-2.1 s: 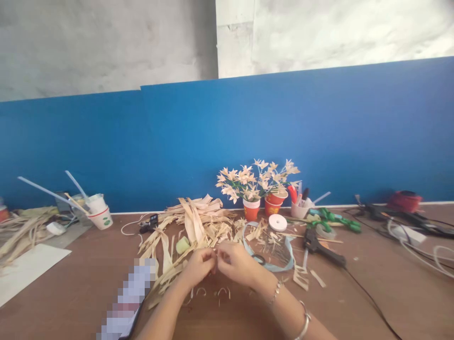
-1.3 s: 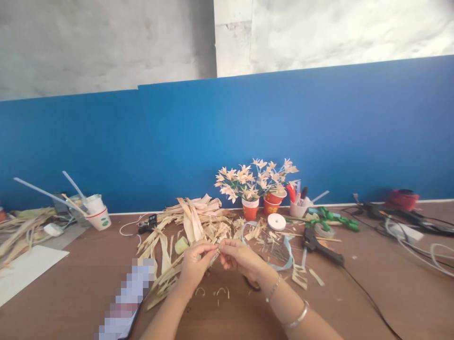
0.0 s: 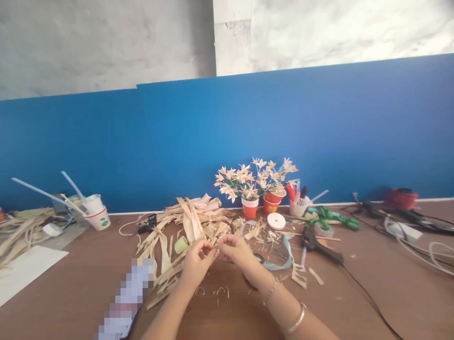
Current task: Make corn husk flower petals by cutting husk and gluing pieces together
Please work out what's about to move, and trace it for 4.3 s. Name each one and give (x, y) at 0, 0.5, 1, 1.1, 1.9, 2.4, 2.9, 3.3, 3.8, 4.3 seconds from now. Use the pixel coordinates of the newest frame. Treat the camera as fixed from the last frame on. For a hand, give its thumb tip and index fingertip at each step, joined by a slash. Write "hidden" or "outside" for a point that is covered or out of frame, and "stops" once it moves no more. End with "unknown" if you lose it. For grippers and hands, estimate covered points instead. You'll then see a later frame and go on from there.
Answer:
left hand: (214, 250)/(215, 252) (213, 244)/(213, 253) (210, 243)/(210, 254) (211, 241)/(211, 252) (212, 238)/(210, 254) (214, 246)/(215, 238) (215, 247)/(217, 253) (214, 249)/(215, 251) (213, 244)/(214, 246) (217, 245)/(217, 244)

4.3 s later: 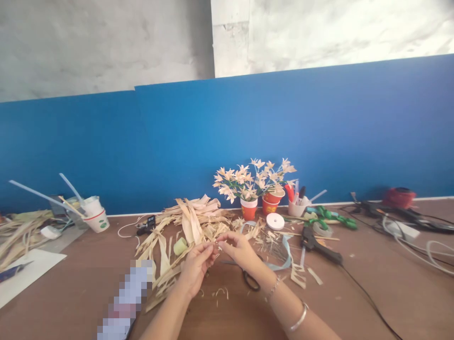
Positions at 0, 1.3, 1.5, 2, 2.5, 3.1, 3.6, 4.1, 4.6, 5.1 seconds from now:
left hand: (216, 246)/(216, 245) (216, 245)/(216, 250) (209, 242)/(209, 243) (210, 245)/(212, 249) (212, 249)/(215, 252) (210, 246)/(212, 248) (214, 249)/(215, 253) stops
right hand: (220, 244)/(217, 243) (221, 249)/(219, 251) (221, 243)/(220, 246) (219, 249)/(216, 252) (218, 254)/(215, 257) (216, 241)/(216, 249) (216, 246)/(217, 247) (219, 251)/(215, 252) (215, 248)/(218, 252) (219, 252)/(218, 254)

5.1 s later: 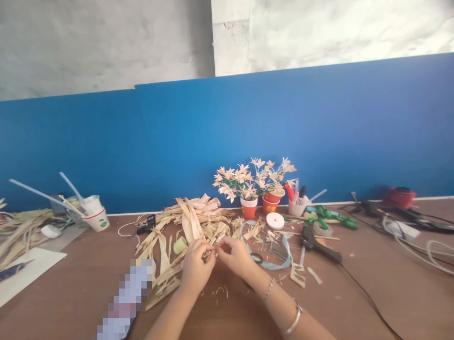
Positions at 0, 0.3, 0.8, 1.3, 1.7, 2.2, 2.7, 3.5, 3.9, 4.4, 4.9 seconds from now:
thin corn husk strip: (215, 248) (217, 249) (216, 247) (217, 246) (214, 246) (215, 245) (218, 244) (225, 230) (228, 232) (226, 239) (227, 240)
left hand: (211, 251)/(215, 254) (210, 253)/(215, 255) (214, 249)/(215, 251) (213, 246)/(214, 252) (211, 245)/(211, 252) (212, 244)/(212, 252) (211, 247)/(214, 237) (223, 233)/(222, 235) (229, 234)/(229, 235) (229, 241)/(227, 234) (229, 242)/(228, 232)
right hand: (219, 251)/(218, 253) (218, 250)/(219, 251) (217, 249)/(219, 251) (218, 249)/(219, 251) (217, 250)/(219, 250) (219, 248)/(221, 251) (223, 247)/(223, 249) (231, 231)/(229, 232) (231, 232)/(229, 230) (228, 237)/(224, 238) (227, 239)/(229, 247)

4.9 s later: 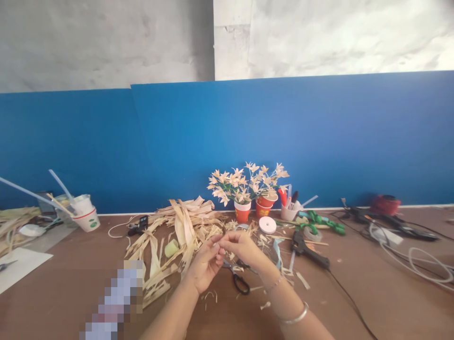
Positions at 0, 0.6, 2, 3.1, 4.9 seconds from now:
black-handled scissors: (235, 273) (235, 273) (235, 273) (232, 269) (208, 251)
thin corn husk strip: (219, 244) (203, 232) (205, 245) hidden hidden
wide corn husk piece: hidden hidden hidden (187, 233) (195, 243)
left hand: (221, 246)/(220, 236) (203, 232)/(201, 230) (203, 247)/(208, 246) (185, 238)/(185, 239) (192, 235)/(190, 240)
right hand: (218, 243)/(220, 251) (240, 227)/(246, 240) (249, 243)/(247, 248) (245, 270)/(235, 263) (203, 251)/(209, 250)

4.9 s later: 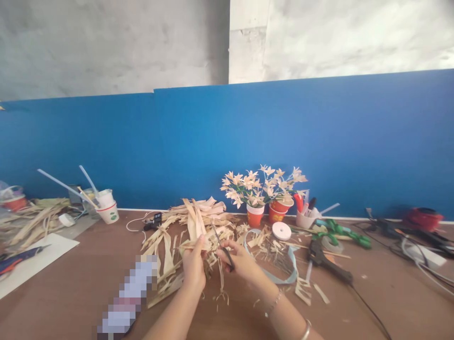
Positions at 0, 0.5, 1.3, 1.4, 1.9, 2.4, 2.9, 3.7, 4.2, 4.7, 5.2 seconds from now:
black-handled scissors: (225, 251) (231, 248) (235, 243) (239, 240) (245, 247) (228, 272) (226, 267) (228, 267) (232, 270) (233, 266) (235, 266)
wide corn husk piece: (207, 243) (213, 243) (223, 249) (223, 247) (229, 255) (211, 239) (213, 245) (212, 242) (215, 246) (219, 250) (220, 250)
left hand: (204, 235)/(203, 239) (215, 239)/(211, 241) (221, 244)/(221, 249) (218, 242)/(217, 248) (227, 248)/(224, 255) (210, 238)/(209, 240) (215, 242)/(215, 246) (211, 241)/(208, 247) (216, 241)/(213, 243) (223, 245)/(219, 248) (223, 243)/(219, 248)
right hand: (216, 251)/(222, 251) (218, 251)/(225, 240) (227, 250)/(230, 241) (228, 245)/(232, 238) (232, 251)/(238, 243) (216, 275)/(221, 274) (215, 272)/(218, 269) (216, 265)/(219, 268) (223, 275)/(227, 280) (223, 269)/(226, 274) (225, 269)/(230, 274)

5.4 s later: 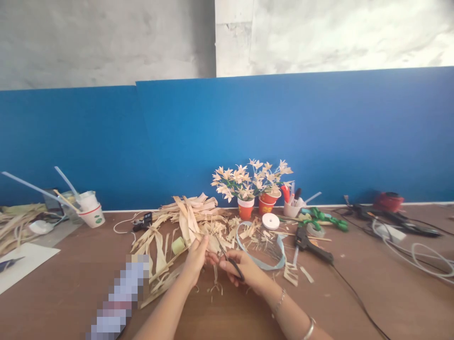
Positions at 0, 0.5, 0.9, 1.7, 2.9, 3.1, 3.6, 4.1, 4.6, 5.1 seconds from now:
black-handled scissors: (227, 257) (228, 260) (230, 263) (231, 265) (230, 269) (230, 269) (231, 267) (233, 261) (233, 260) (236, 259)
right hand: (220, 263)/(224, 269) (222, 267)/(227, 274) (225, 274)/(228, 279) (226, 277)/(230, 282) (226, 283)/(229, 286) (226, 282)/(229, 286) (226, 279)/(231, 283) (226, 270)/(231, 274) (227, 270)/(232, 272) (230, 271)/(236, 273)

